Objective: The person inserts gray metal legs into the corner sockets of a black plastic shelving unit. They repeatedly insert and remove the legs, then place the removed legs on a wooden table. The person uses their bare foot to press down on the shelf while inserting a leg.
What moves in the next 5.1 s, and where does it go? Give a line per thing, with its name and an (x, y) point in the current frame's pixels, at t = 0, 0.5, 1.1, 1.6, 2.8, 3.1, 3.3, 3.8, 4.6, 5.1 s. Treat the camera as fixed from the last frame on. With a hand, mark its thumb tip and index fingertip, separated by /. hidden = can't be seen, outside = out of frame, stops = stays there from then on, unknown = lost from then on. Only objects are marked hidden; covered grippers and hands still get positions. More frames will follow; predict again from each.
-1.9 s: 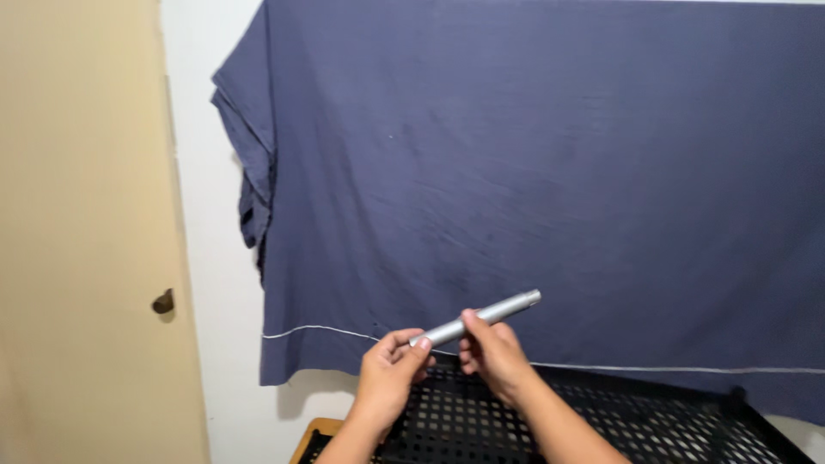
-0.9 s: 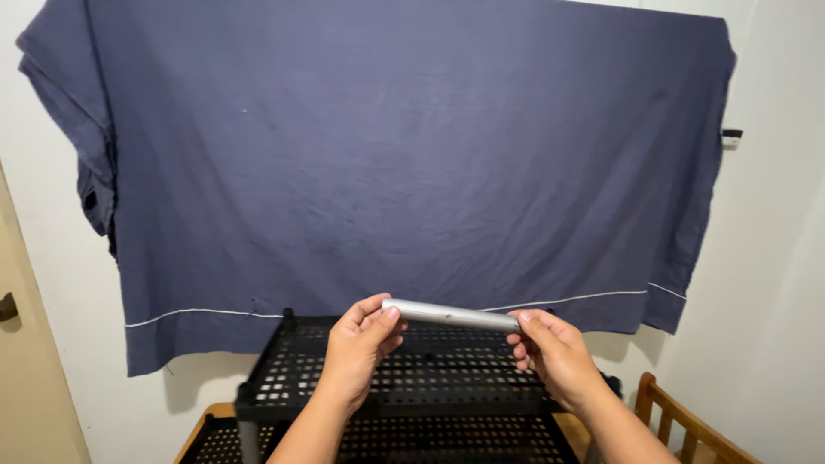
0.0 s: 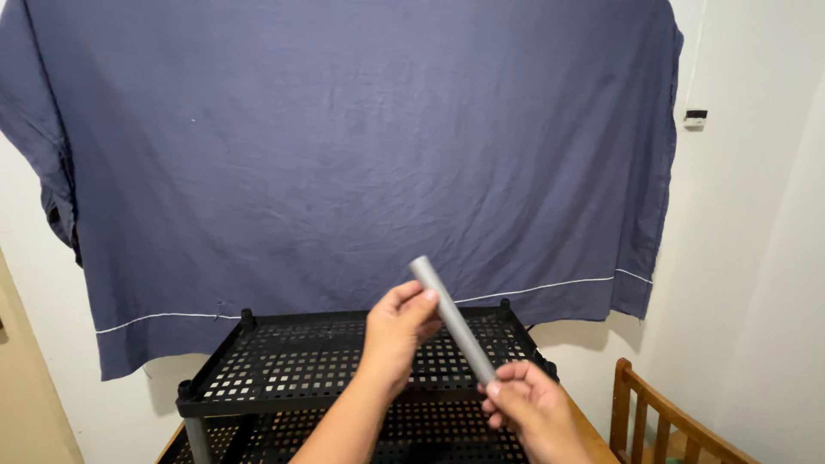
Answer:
gray metal tube leg: (456, 325) (461, 356) (480, 373) (496, 349) (583, 439) outside outside (622, 438) outside outside
left hand: (430, 292)/(431, 284) (453, 319)/(453, 304) (470, 338)/(476, 317) (449, 340)/(451, 314) (577, 445)/(586, 402) outside/(626, 450) outside/(637, 430) (620, 432)/(615, 403) outside outside
right hand: (499, 386)/(497, 375) (473, 426)/(480, 418) (484, 447)/(499, 425) (557, 392)/(564, 362) outside/(581, 452) outside outside outside outside outside

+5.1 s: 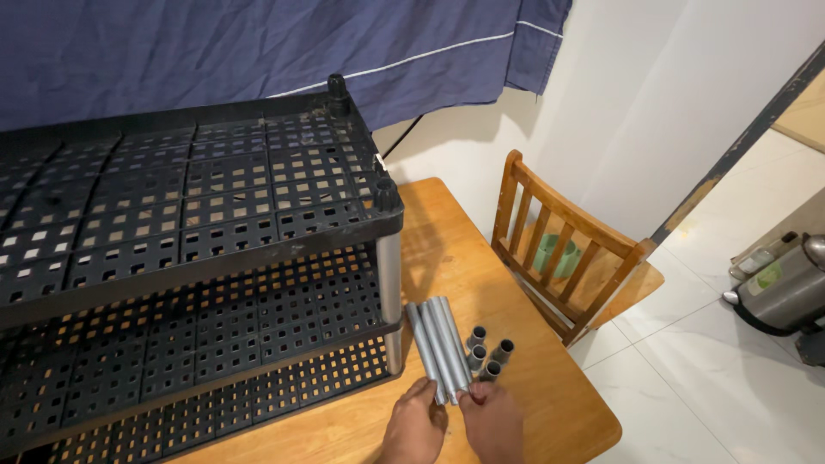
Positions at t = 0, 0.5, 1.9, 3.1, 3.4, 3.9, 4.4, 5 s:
right hand: (460, 393)/(464, 394) (468, 392)/(474, 387) (292, 378)/(298, 359) outside outside outside (365, 326)/(422, 272) (376, 312)/(384, 284)

